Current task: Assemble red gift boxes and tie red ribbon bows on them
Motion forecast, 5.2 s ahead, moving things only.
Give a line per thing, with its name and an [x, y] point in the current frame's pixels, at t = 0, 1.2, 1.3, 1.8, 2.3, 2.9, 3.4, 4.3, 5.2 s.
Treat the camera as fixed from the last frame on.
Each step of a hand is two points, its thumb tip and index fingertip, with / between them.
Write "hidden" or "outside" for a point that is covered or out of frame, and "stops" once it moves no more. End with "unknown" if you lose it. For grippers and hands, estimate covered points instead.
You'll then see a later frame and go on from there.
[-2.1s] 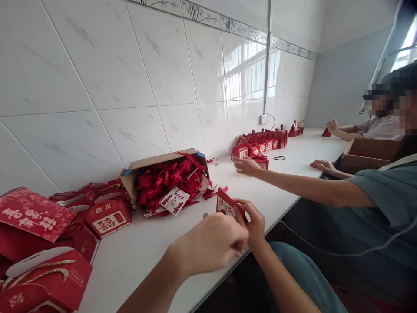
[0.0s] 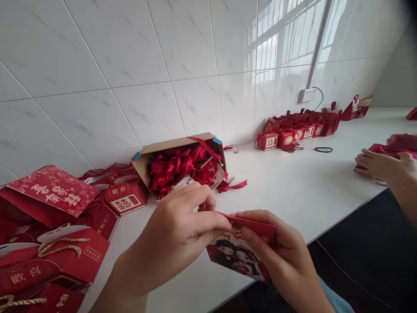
red gift box with couple illustration: [240, 248] [238, 244] [240, 243] [239, 240] [239, 239] [248, 266] [243, 267] [252, 250] [254, 234]
tan handle strap: hidden hidden hidden hidden [216, 245] [223, 280] [219, 236] [228, 237] [228, 245]
left hand: [223, 220]/[232, 230] [220, 216]/[227, 230] [220, 216]/[228, 231] [221, 215]/[231, 227] [227, 239]/[222, 240] [222, 284]/[220, 282] [194, 223]/[204, 229] [230, 229]/[241, 231] [230, 241]/[247, 234]
right hand: [243, 232]/[235, 222] [239, 227]/[234, 221] [242, 228]/[238, 220] [243, 231]/[238, 220] [234, 261]/[238, 252] [230, 287]/[236, 276] [244, 251]/[251, 244] [246, 253]/[260, 250] [252, 243]/[259, 247]

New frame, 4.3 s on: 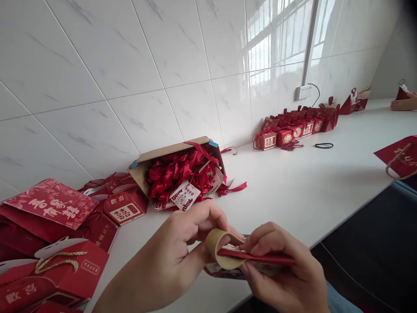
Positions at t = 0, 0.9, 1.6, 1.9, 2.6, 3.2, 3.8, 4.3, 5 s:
red gift box with couple illustration: [246, 259] [249, 241] [247, 235] [247, 235] [256, 243] [256, 238] [237, 246] [246, 213] [248, 144]
tan handle strap: [220, 247] [221, 254] [214, 250] [215, 248] [220, 243] [219, 252] [216, 228] [239, 183] [245, 131]
left hand: [222, 238]/[233, 240] [223, 250]/[240, 242] [226, 242]/[237, 247] [227, 243]/[236, 247] [231, 241]/[243, 236] [233, 249]/[249, 248] [228, 232]/[236, 233] [205, 252]/[203, 199] [140, 200]/[129, 198]
right hand: [241, 262]/[254, 259] [246, 251]/[252, 256] [244, 251]/[246, 255] [244, 249]/[248, 253] [249, 248]/[269, 259] [253, 253]/[282, 280] [238, 262]/[243, 222] [253, 225]/[264, 208] [239, 228]/[244, 208]

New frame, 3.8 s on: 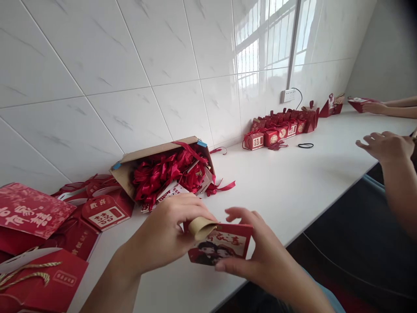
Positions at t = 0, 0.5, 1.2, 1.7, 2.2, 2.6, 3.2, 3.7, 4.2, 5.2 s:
red gift box with couple illustration: [222, 244] [233, 212] [235, 145] stops
tan handle strap: [202, 228] [227, 183] [233, 132] stops
red gift box with cord handles: [106, 211] [106, 211] [112, 209] [138, 232] [201, 216] stops
red satin ribbon: hidden hidden hidden hidden [153, 205] [135, 181] [108, 168] [165, 282] [215, 246] [194, 264]
second red satin ribbon: hidden hidden hidden hidden hidden hidden [139, 230] [157, 281] stops
left hand: [211, 230]/[219, 231] [189, 252]/[188, 199] [124, 204]/[111, 202] [145, 223]/[138, 223] [156, 201]/[150, 207] [128, 182]/[126, 183] [87, 176]/[84, 168] [157, 304]/[155, 306] [139, 191]/[133, 187] [220, 276]/[216, 283]
right hand: [221, 259]/[227, 220] [239, 223]/[249, 206] [226, 226]/[231, 207] [222, 231]/[224, 213] [219, 234]/[218, 225] [224, 230]/[222, 224] [226, 223]/[223, 224] [171, 294]/[169, 293] [222, 226]/[213, 231] [201, 272]/[200, 232]

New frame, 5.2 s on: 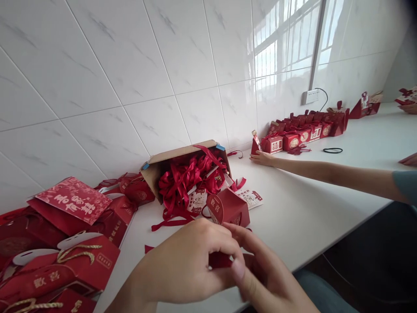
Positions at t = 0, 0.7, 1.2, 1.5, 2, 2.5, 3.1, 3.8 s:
red gift box with cord handles: [228, 210] [231, 214] [231, 233] stops
red satin ribbon: [220, 259] [265, 280] [259, 218] [255, 215] [252, 222] [254, 220] [251, 225] [252, 226]
left hand: [246, 275]/[243, 281] [216, 196]/[220, 194] [237, 217]/[237, 214] [237, 216]/[238, 210] [235, 216]/[237, 208] stops
right hand: [229, 267]/[224, 231] [262, 225]/[262, 246] [268, 220]/[259, 228] [264, 220]/[256, 226] [265, 223]/[273, 246] [273, 228]/[288, 246] [265, 228]/[275, 249] [267, 230]/[275, 253]

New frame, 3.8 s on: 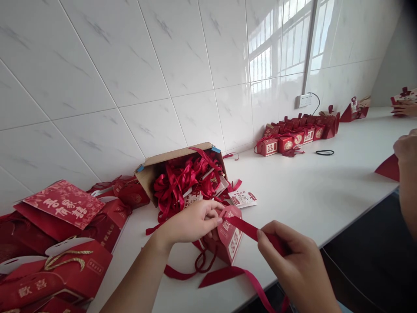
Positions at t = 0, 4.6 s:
red gift box with cord handles: [223, 236] [232, 234]
red satin ribbon: [245, 228] [246, 260]
left hand: [227, 219]/[230, 212] [197, 215]/[201, 210]
right hand: [259, 232]/[267, 255] [253, 276]/[250, 280]

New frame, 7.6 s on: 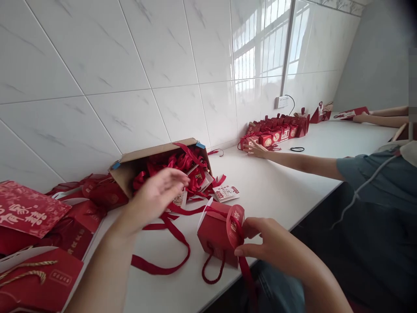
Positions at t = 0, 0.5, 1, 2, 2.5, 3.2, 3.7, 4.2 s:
red satin ribbon: [212, 211] [216, 210] [221, 211] [219, 211] [221, 212] [229, 213] [232, 213] [234, 206]
left hand: [185, 185]/[184, 179] [205, 207]/[199, 215] [206, 204]/[194, 211] [206, 206]/[195, 212] [207, 205]/[195, 212] [204, 217]/[191, 223] [192, 245]/[193, 246] [198, 203]/[196, 181]
right hand: [237, 248]/[237, 241] [229, 230]/[235, 237] [241, 215]/[249, 221] [235, 209]/[239, 224] [244, 216]/[242, 216] [248, 214]/[238, 215] [244, 254]/[241, 260] [249, 214]/[243, 217]

